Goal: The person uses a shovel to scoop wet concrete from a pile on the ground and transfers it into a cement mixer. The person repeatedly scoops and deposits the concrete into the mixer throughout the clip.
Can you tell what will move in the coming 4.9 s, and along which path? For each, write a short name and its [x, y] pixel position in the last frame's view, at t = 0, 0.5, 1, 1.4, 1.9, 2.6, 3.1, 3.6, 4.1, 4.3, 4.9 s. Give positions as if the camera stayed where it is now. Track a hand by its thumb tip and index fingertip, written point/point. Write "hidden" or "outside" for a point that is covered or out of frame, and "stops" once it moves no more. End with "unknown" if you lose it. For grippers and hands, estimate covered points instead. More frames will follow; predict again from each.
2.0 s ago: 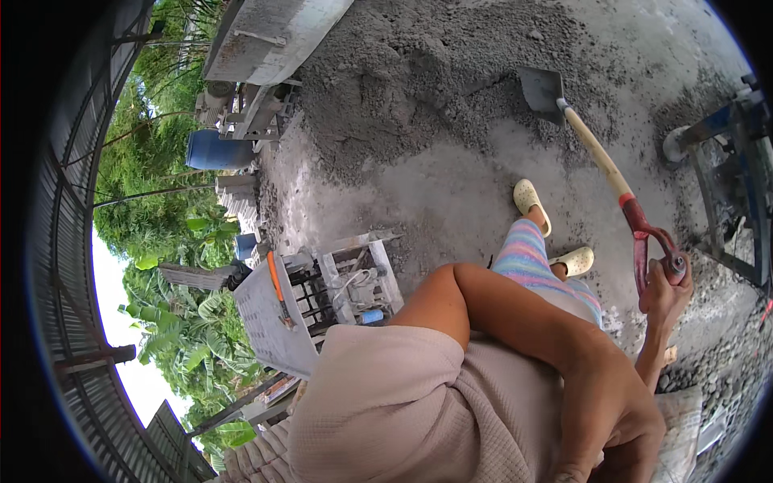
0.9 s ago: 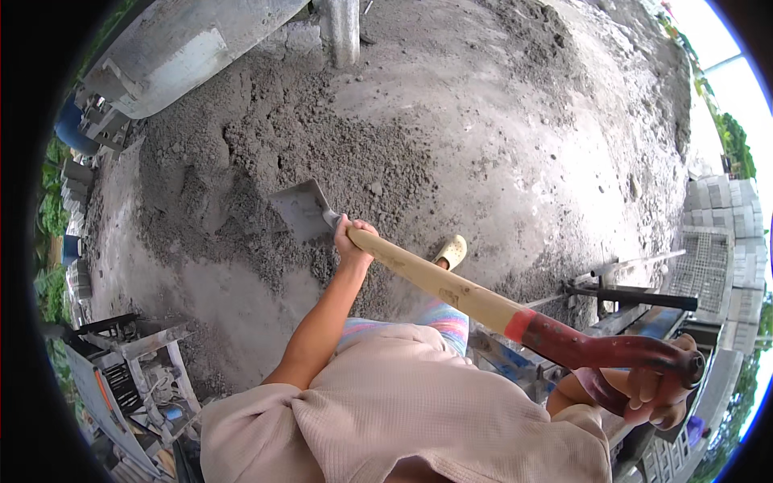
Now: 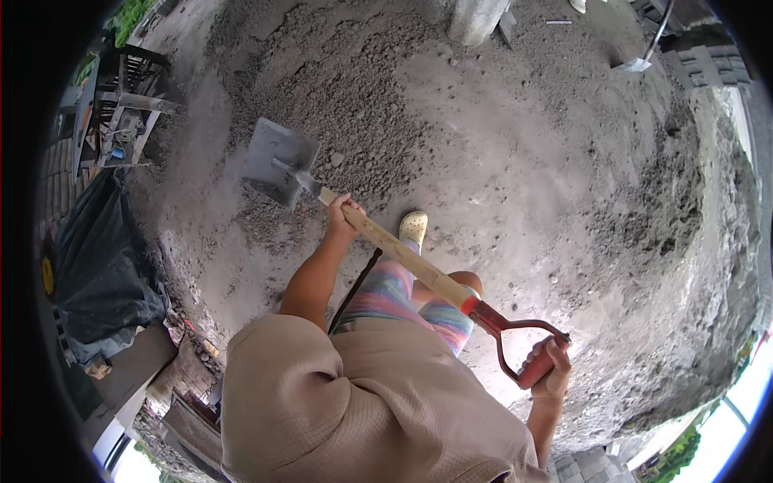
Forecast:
shovel with wooden shaft and red handle: [380, 237] [534, 260] [446, 193] [463, 220] [433, 235] [146, 423] [155, 312] [512, 204] [391, 181] [380, 186] [434, 214]
left hand: [348, 195]/[346, 204] [523, 244]/[521, 248] [431, 177]/[429, 181] [449, 202]/[448, 204] [407, 216]/[408, 219] [146, 434]/[151, 435] [116, 328]/[122, 328] [495, 188]/[497, 193] [379, 174]/[377, 177] [365, 174]/[364, 177] [413, 196]/[413, 200]
right hand: [558, 344]/[549, 344] [662, 330]/[647, 340] [575, 239]/[565, 254] [582, 278]/[571, 289] [608, 265]/[594, 281] [123, 217]/[149, 209] [388, 108]/[373, 143] [683, 233]/[674, 252] [535, 187]/[529, 208] [512, 193]/[505, 209] [624, 244]/[611, 264]

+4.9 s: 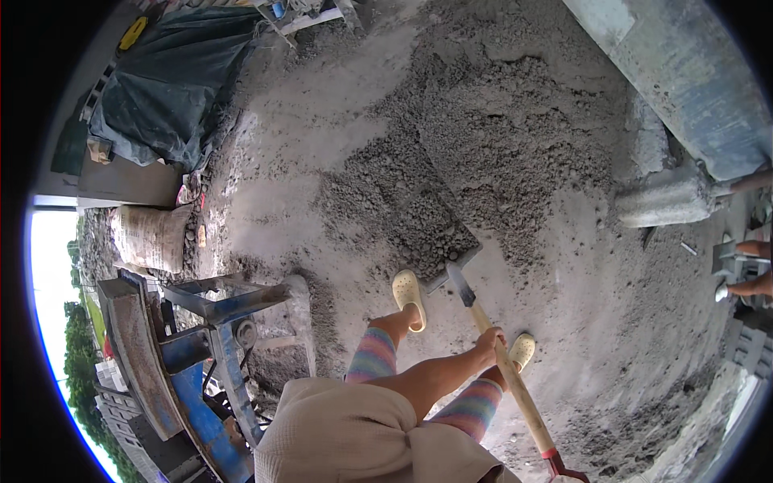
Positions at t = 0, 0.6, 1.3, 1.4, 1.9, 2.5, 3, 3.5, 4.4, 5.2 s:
shovel with wooden shaft and red handle: [504, 360] [188, 249] [130, 315] [187, 294] [571, 394] [553, 300] [545, 377] [558, 377] [73, 293] [511, 317]
left hand: [502, 330]/[499, 334] [157, 216]/[159, 224] [85, 261]/[89, 269] [123, 222]/[127, 232] [563, 359]/[559, 363] [547, 281]/[544, 282] [552, 349]/[547, 349] [558, 357]/[554, 360] [82, 306]/[87, 303] [484, 272]/[484, 279]
right hand: [594, 482]/outside [518, 295]/[477, 306] [618, 358]/[566, 338] [595, 345]/[557, 350] outside [605, 405]/[592, 410] [581, 482]/[567, 481] [613, 473]/[599, 481] unknown

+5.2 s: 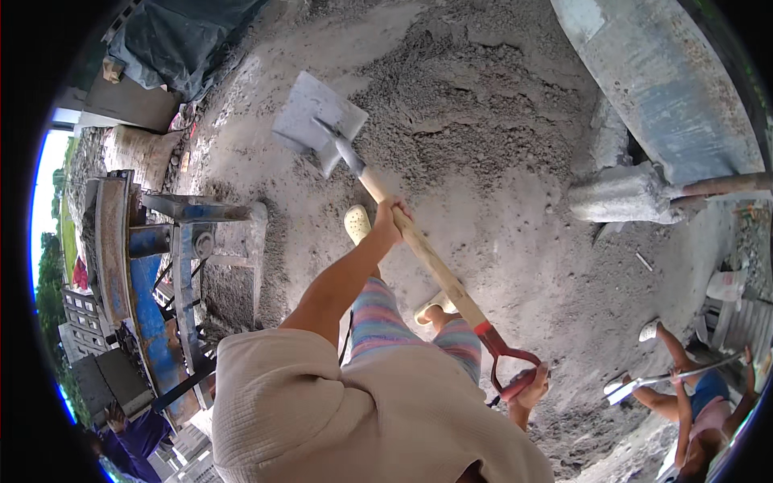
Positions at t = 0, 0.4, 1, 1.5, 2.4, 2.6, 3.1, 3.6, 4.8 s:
shovel with wooden shaft and red handle: [413, 238] [495, 333] [425, 215] [447, 310] [259, 124] [156, 83] [87, 199] [282, 144] [348, 263]
left hand: [399, 200]/[398, 206] [502, 317]/[498, 320] [425, 199]/[423, 201] [452, 284]/[448, 286] [238, 107]/[239, 109] [135, 87]/[136, 88] [82, 221]/[87, 212] [258, 102]/[258, 114] [360, 247]/[356, 249]
right hand: [547, 367]/[530, 375] [577, 459]/[560, 469] [500, 319]/[485, 328] [515, 435]/[500, 439] [448, 183]/[432, 196] [366, 25]/[355, 41] [197, 178]/[198, 117] [527, 272]/[501, 278] [387, 395]/[369, 396]

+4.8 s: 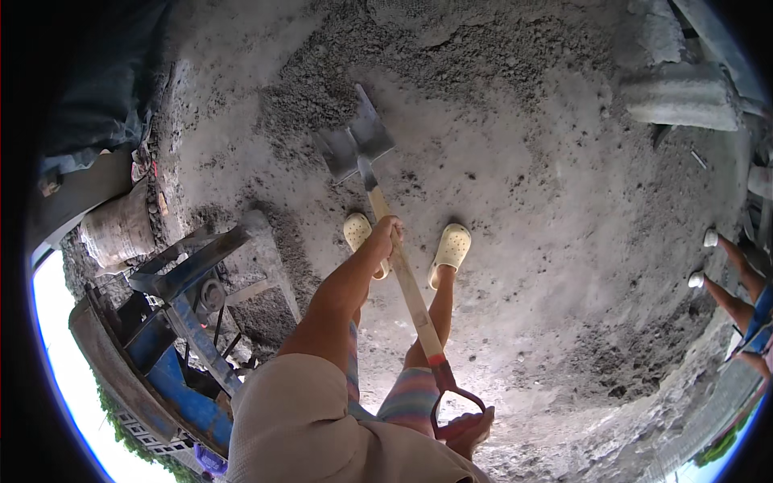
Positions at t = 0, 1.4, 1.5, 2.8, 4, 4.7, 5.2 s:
shovel with wooden shaft and red handle: [399, 260] [395, 142] [393, 142] [186, 345] [120, 163] [593, 266] [532, 177]
left hand: [404, 223]/[399, 230] [391, 114]/[390, 118] [390, 118]/[389, 122] [143, 346]/[148, 348] [111, 58]/[115, 69] [596, 228]/[590, 232] [523, 146]/[520, 148]
right hand: [503, 417]/[482, 422] [515, 266]/[499, 274] [517, 272]/[501, 280] [500, 449]/[473, 448] [651, 372]/[607, 372] [644, 443]/[633, 440] [621, 356]/[608, 357]

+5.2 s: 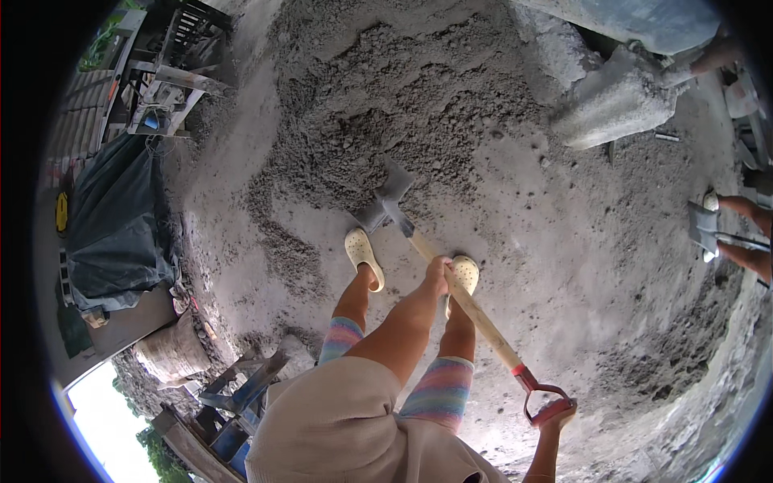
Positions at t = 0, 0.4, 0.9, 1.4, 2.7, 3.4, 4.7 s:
shovel with wooden shaft and red handle: [457, 290] [516, 361] [315, 319] [94, 388] [531, 324] [433, 247] [188, 305]
left hand: [448, 261]/[446, 264] [518, 336]/[514, 340] [290, 308]/[291, 312] [97, 395]/[100, 395] [520, 293]/[516, 299] [421, 218]/[420, 222] [166, 308]/[169, 306]
right hand: [578, 400]/[562, 405] [652, 464]/[639, 476] [550, 346]/[525, 362] unknown

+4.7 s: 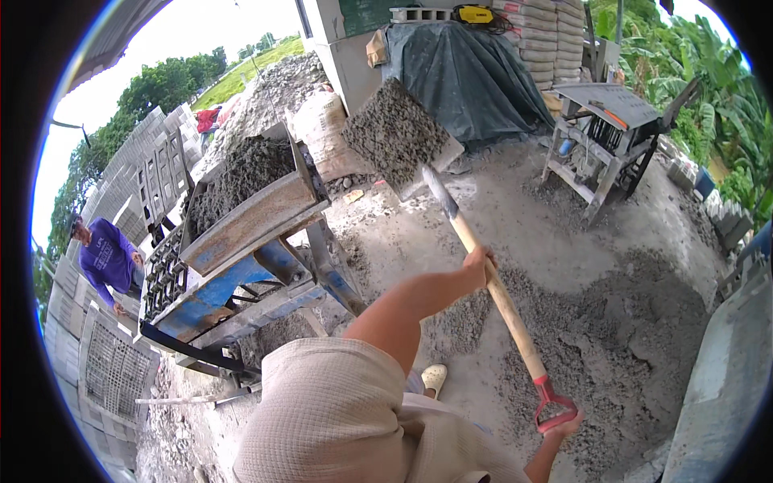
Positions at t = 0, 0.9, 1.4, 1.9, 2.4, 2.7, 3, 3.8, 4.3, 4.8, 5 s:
shovel with wooden shaft and red handle: [495, 286] [345, 224] [579, 403] outside [515, 474] outside outside [400, 415] [243, 327] [235, 320] [385, 391]
left hand: [487, 251]/[489, 256] [293, 177]/[298, 178] [584, 308]/[586, 315] outside [526, 454]/[523, 453] [504, 467]/[501, 467] outside [394, 381]/[390, 382] [235, 287]/[220, 279] [212, 245]/[204, 246] [350, 284]/[340, 281]
right hand: [585, 410]/[569, 412] [557, 445]/[581, 406] outside unknown

